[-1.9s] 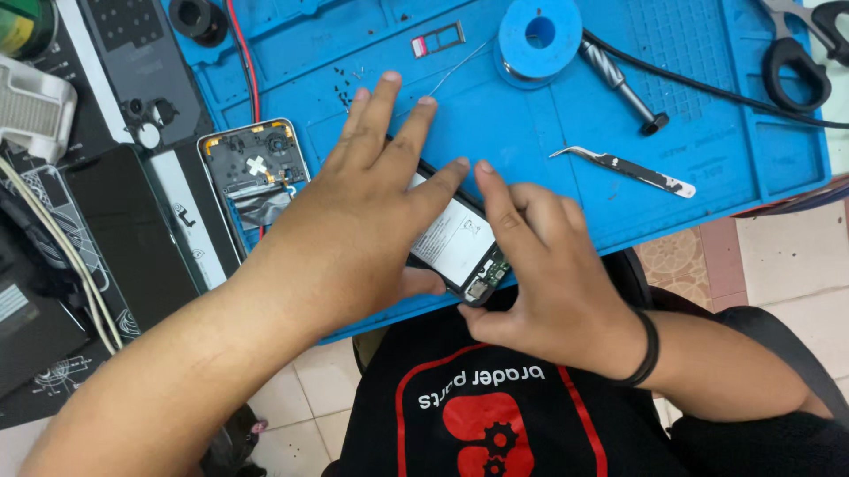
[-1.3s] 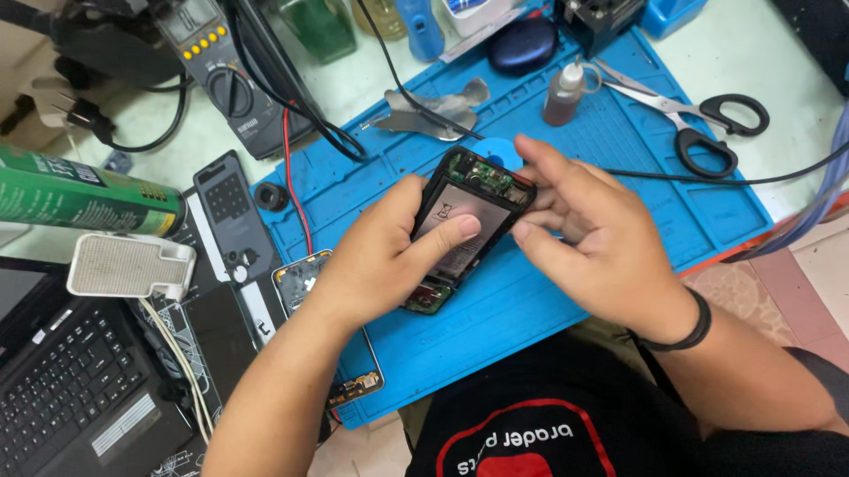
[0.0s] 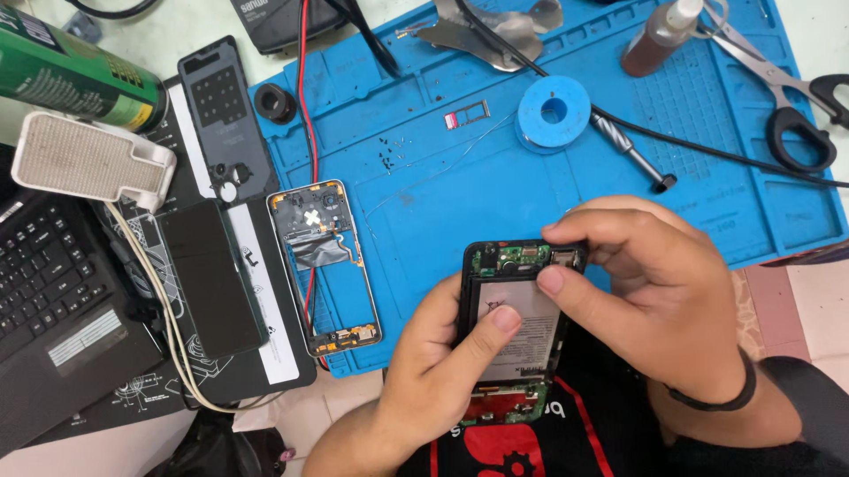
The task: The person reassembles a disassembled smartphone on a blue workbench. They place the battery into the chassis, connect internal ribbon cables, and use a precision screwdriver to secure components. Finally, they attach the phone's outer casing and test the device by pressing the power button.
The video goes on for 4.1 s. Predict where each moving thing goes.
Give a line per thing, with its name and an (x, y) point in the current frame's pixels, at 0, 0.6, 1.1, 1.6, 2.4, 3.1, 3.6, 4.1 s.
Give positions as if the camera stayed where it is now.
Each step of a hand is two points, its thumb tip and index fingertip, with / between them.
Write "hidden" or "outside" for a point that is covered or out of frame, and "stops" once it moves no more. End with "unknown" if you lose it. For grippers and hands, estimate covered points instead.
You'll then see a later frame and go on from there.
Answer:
black smartphone chassis with battery: (515, 331) (520, 406) (516, 405) (518, 405) (519, 408) (517, 407) (520, 408) (515, 390)
small green circuit board: (523, 257) (515, 356) (512, 363) (525, 370) (519, 366) (514, 374) (530, 371) (528, 381)
left hand: (503, 320)/(513, 286) (521, 400)/(511, 373) (500, 392)/(498, 335) (504, 402)/(499, 374) (502, 372)/(471, 369) (504, 394)/(476, 380) (521, 394)/(497, 379) (524, 415)/(515, 398)
right hand: (546, 280)/(554, 226) (546, 368)/(538, 342) (555, 367)/(532, 354) (561, 368)/(536, 344) (548, 373)/(526, 347) (550, 371)/(529, 345) (565, 361)/(569, 348) (575, 377)/(565, 358)

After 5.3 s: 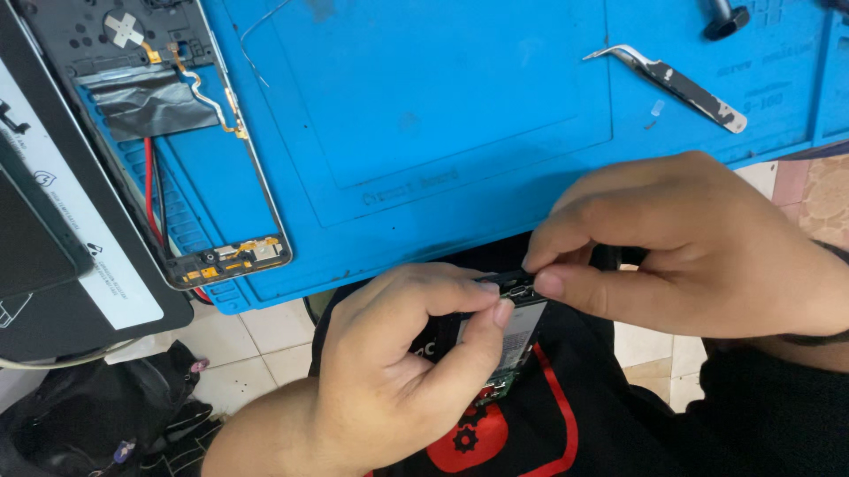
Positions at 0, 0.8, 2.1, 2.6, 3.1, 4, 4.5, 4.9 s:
black smartphone chassis with battery: (511, 334) (495, 338) (500, 342) (503, 341) (500, 335) (493, 329) (499, 326) (506, 324)
small green circuit board: (517, 293) (506, 286) (476, 297) (482, 295) (501, 290) (497, 280) stops
left hand: (500, 313)/(485, 292) (467, 310)/(477, 279) (505, 300)/(501, 268) (496, 299)/(492, 272) (490, 317)/(481, 286) (495, 306)/(480, 265) (494, 303)/(485, 255) (485, 314)/(489, 258)
right hand: (555, 293)/(543, 270) (550, 284)/(537, 262) (542, 295)/(524, 268) (530, 293)/(526, 268) (526, 293)/(518, 268) (535, 285)/(525, 256) stops

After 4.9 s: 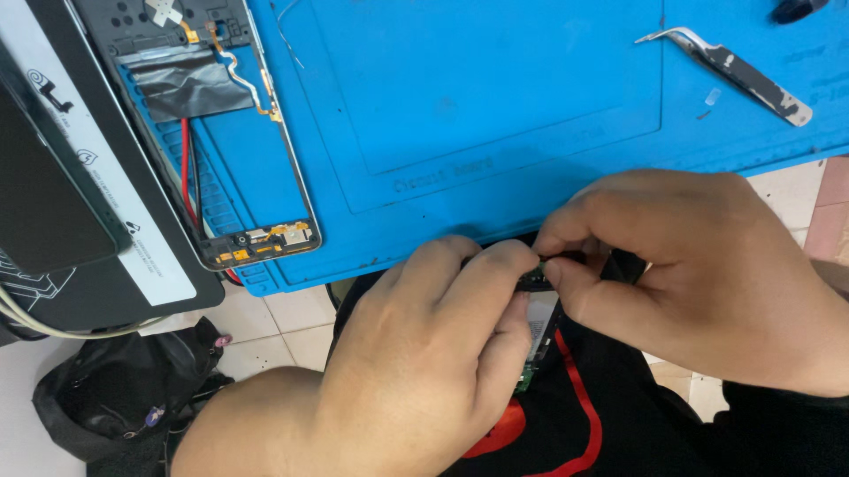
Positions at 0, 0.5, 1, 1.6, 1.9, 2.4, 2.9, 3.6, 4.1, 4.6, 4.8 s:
black smartphone chassis with battery: (536, 322) (537, 321) (515, 323) (508, 322) (515, 323) (495, 319) (494, 321) (490, 320) (504, 326) (495, 321) (496, 321)
small green circuit board: (532, 278) (532, 279) (523, 273) (516, 272) (514, 276) (500, 291) (497, 295) (495, 294) (489, 301) (503, 301) (504, 298)
left hand: (515, 311)/(523, 254) (523, 306)/(529, 257) (502, 305)/(481, 257) (488, 304)/(480, 264) (497, 310)/(478, 271) (533, 283)/(476, 280) (533, 289)/(474, 289) (531, 296)/(469, 287) (529, 293)/(478, 270) (534, 305)/(520, 281) (540, 301)/(515, 278)
right hand: (565, 285)/(554, 255) (566, 282)/(561, 258) (574, 279)/(564, 248) (568, 274)/(563, 246) (570, 279)/(565, 253) (576, 286)/(563, 263) (571, 297)/(560, 269) (555, 297)/(554, 269) (564, 302)/(560, 277) (565, 306)/(565, 281) (565, 299)/(561, 273)

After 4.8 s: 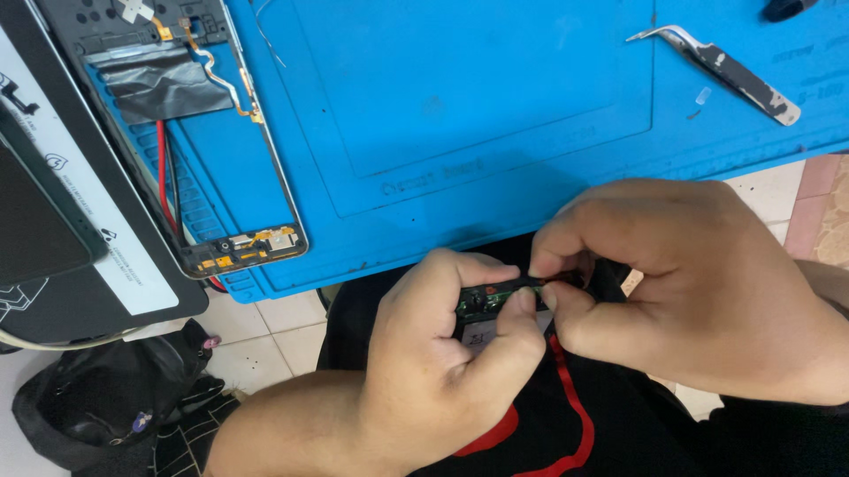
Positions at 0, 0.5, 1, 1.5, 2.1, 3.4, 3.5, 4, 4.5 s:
black smartphone chassis with battery: (488, 325) (489, 329) (486, 330) (492, 312) (504, 319) (471, 164) (470, 164) (469, 163) (491, 194)
small green circuit board: (496, 301) (497, 308) (494, 311) (498, 273) (504, 274) (466, 88) (466, 91) (471, 104) (501, 79)
left hand: (533, 304)/(507, 281) (533, 308)/(506, 282) (528, 308)/(503, 284) (515, 304)/(496, 248) (499, 297)/(485, 276) (464, 119)/(444, 96) (460, 123)/(441, 100) (463, 133)/(440, 110) (489, 125)/(467, 104)
right hand: (557, 301)/(553, 275) (552, 303)/(555, 270) (553, 309)/(555, 272) (550, 286)/(529, 244) (543, 283)/(519, 259) unknown

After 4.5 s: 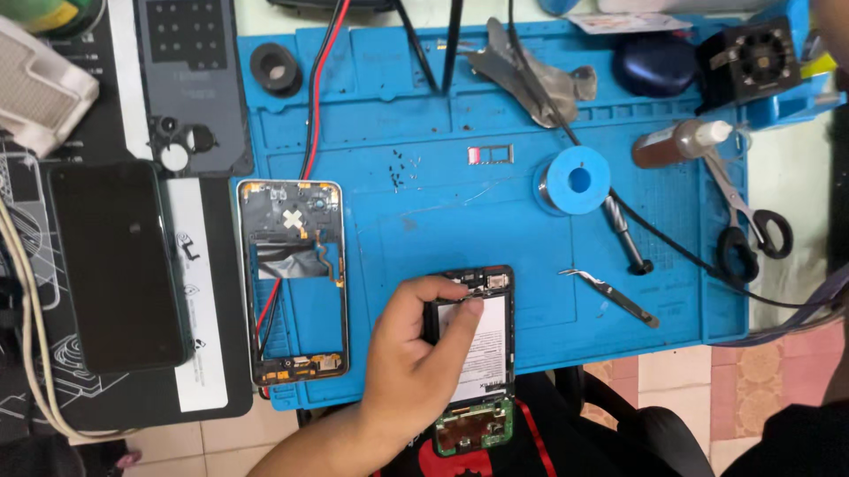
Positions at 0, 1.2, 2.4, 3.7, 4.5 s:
black smartphone chassis with battery: (475, 355) (492, 333) (506, 313) (501, 322) (496, 323)
small green circuit board: (486, 284) (523, 344) (531, 329) (527, 340) (521, 340)
silver precision craft knife: hidden (539, 313) (709, 318) hidden hidden
left hand: (476, 309)/(464, 294) (509, 367)/(504, 352) (508, 339)/(522, 337) (520, 355)/(518, 356) (519, 355)/(507, 362)
right hand: (666, 52)/(669, 15) (555, 335)/(544, 281) (575, 324)/(571, 294) (560, 328)/(558, 293) (550, 315)/(561, 304)

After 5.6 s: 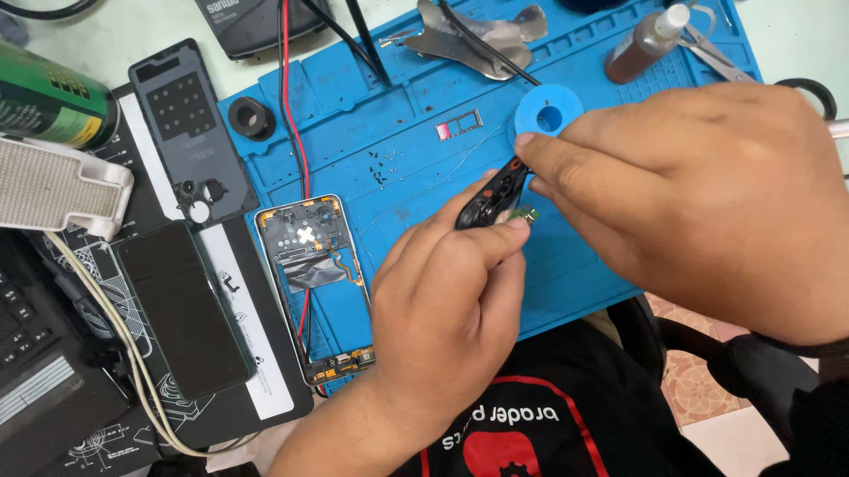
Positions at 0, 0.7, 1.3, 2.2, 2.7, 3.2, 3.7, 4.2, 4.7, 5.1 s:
black smartphone chassis with battery: (494, 199) (505, 210) (504, 203) (502, 219) (497, 204) (480, 199) stops
small green circuit board: (524, 216) (533, 220) (530, 218) (520, 234) (521, 227) (504, 217) stops
silver precision craft knife: (703, 154) hidden hidden (596, 167) (573, 169) (702, 220) (726, 222) (699, 240) (698, 232) (684, 268)
left hand: (522, 238)/(512, 235) (529, 246)/(523, 239) (534, 238)/(524, 231) (529, 256)/(519, 251) (518, 241)/(504, 239) (491, 229)/(477, 230) (491, 226)/(474, 231) (500, 225)/(483, 227) (508, 230)/(489, 233) (501, 228)/(481, 235)
right hand: (549, 193)/(536, 146) (583, 197)/(541, 141) (558, 202)/(540, 142) (539, 192)/(558, 160) (591, 185)/(548, 130) (707, 196)/(697, 161) (637, 242)/(617, 198) (557, 217)/(581, 194) (548, 208)/(579, 189) (548, 210)/(587, 184)

